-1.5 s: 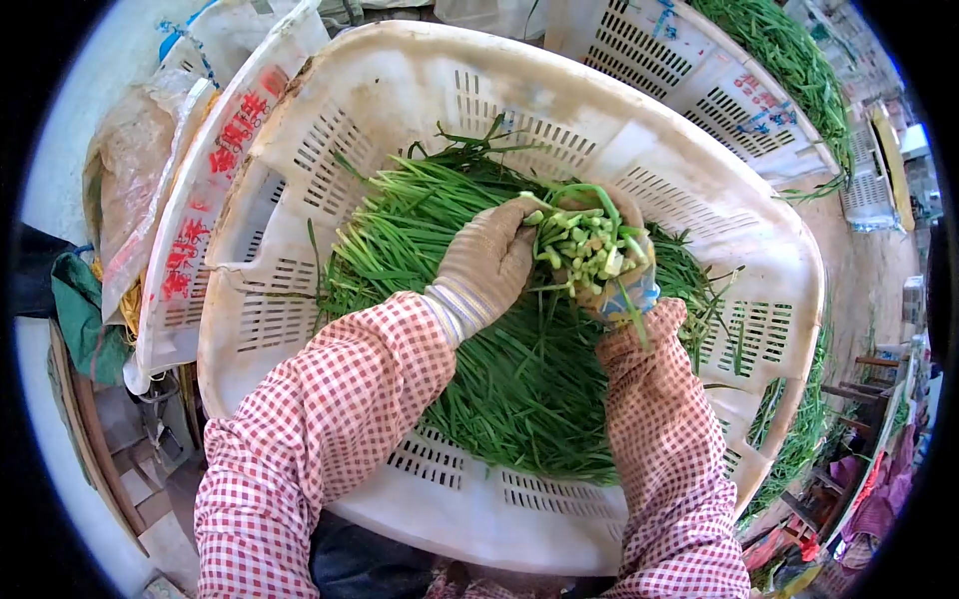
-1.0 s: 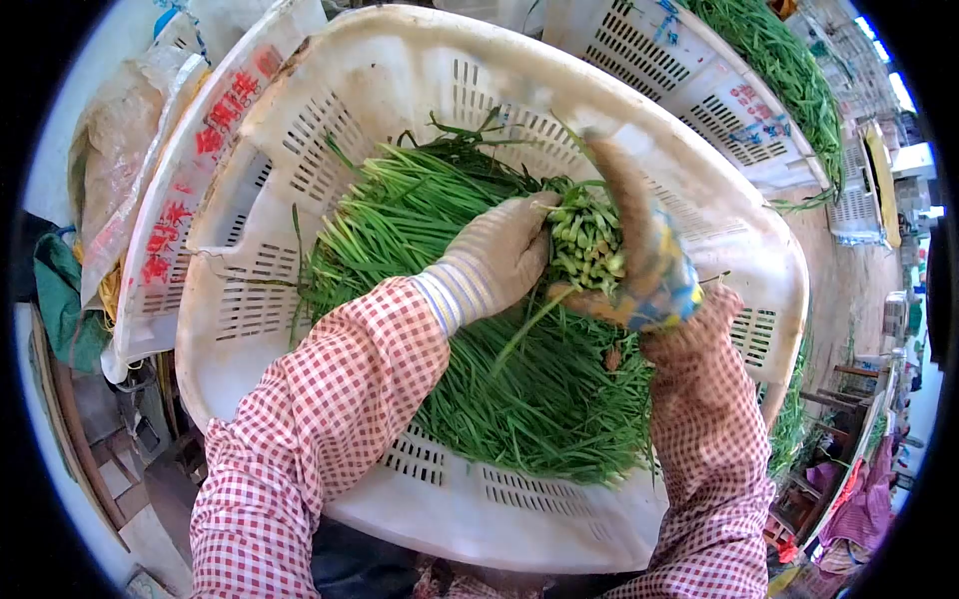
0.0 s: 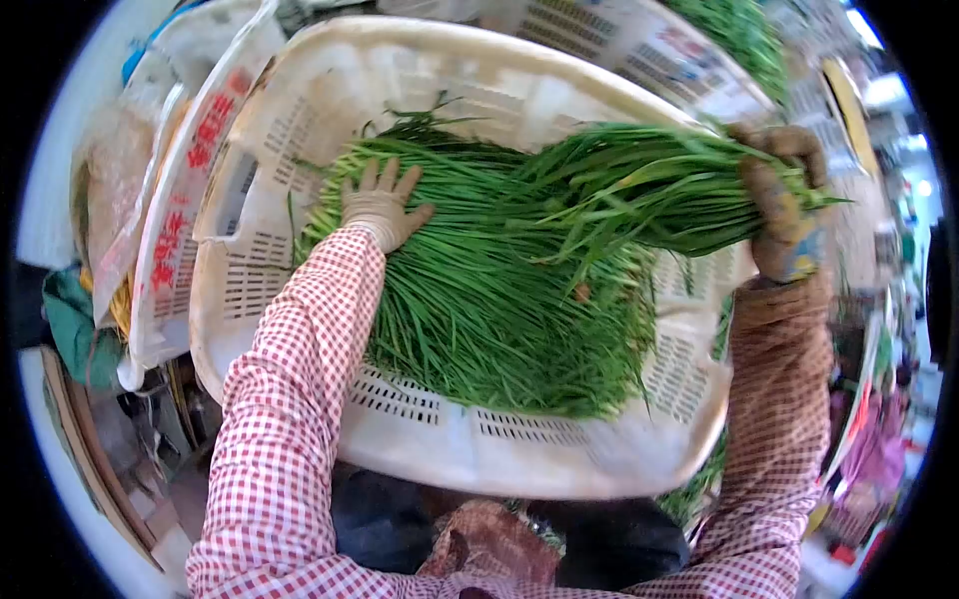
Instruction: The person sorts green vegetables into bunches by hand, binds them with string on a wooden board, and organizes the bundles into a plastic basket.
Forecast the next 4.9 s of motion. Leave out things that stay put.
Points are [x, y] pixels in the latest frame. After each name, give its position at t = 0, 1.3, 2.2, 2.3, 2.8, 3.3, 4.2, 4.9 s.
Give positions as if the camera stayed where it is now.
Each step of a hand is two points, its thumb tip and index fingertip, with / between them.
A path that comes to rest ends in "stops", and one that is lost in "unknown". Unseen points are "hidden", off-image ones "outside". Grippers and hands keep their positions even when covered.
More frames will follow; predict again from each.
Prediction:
bunch of green garlic chives: [667, 187] outside hidden outside hidden outside outside outside
left hand: [428, 207]/[413, 165] outside outside outside outside [703, 597]/[699, 583] outside outside
right hand: [756, 168]/[770, 152] outside unknown

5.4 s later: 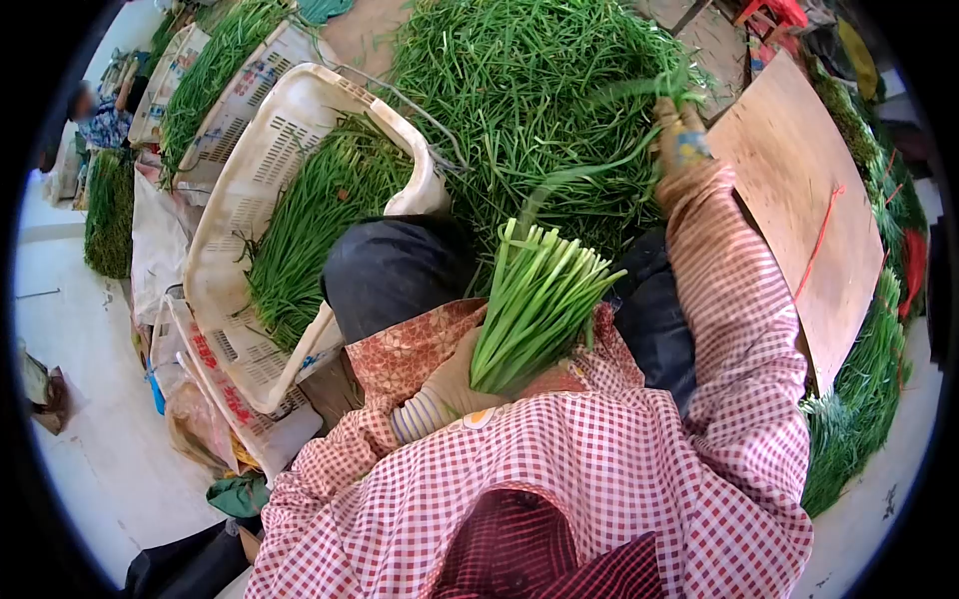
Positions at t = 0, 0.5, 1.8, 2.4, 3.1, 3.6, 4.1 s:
bunch of green garlic chives: [532, 311] [526, 310] [493, 314] [476, 305] [485, 303] [487, 304] [465, 293]
left hand: [527, 397]/[513, 316] [521, 402]/[516, 316] [462, 409]/[484, 360] [457, 403]/[479, 360] [463, 403]/[484, 365] [460, 388]/[482, 356] [463, 386]/[482, 347]
right hand: [636, 107]/[629, 114] [551, 177]/[544, 174] [603, 158]/[600, 140] [578, 235]/[558, 226] [525, 236]/[501, 244] [546, 200]/[532, 180] [604, 310]/[577, 263]

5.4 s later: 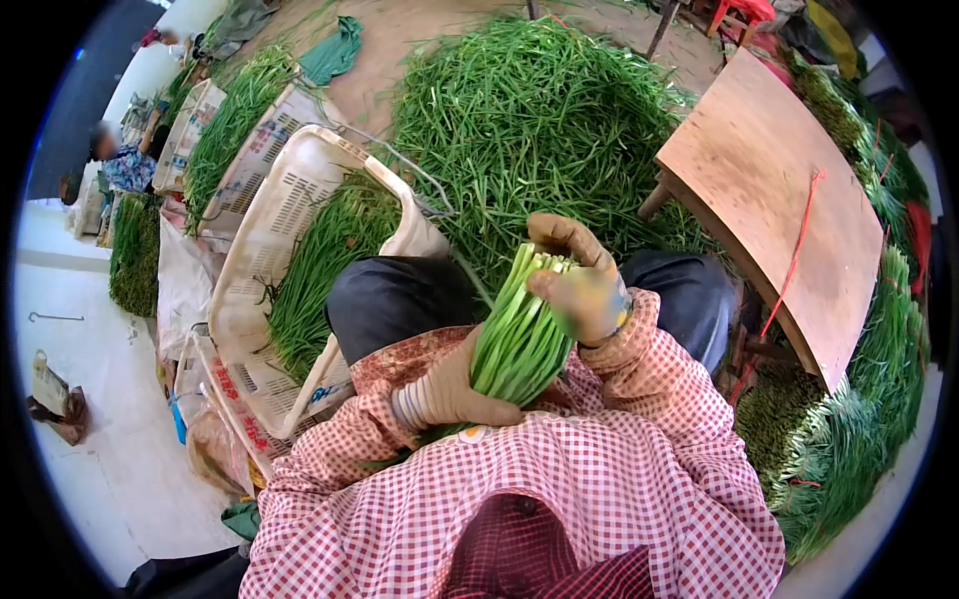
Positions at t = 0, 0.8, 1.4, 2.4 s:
bunch of green garlic chives: [521, 337] [510, 234] [411, 142] [769, 103]
left hand: [518, 415]/[531, 317] [339, 311]/[277, 209] [449, 217]/[553, 200] [758, 250]/[783, 197]
right hand: [533, 281]/[537, 219] [707, 76]/[688, 24] [455, 200]/[435, 179] [775, 209]/[779, 128]

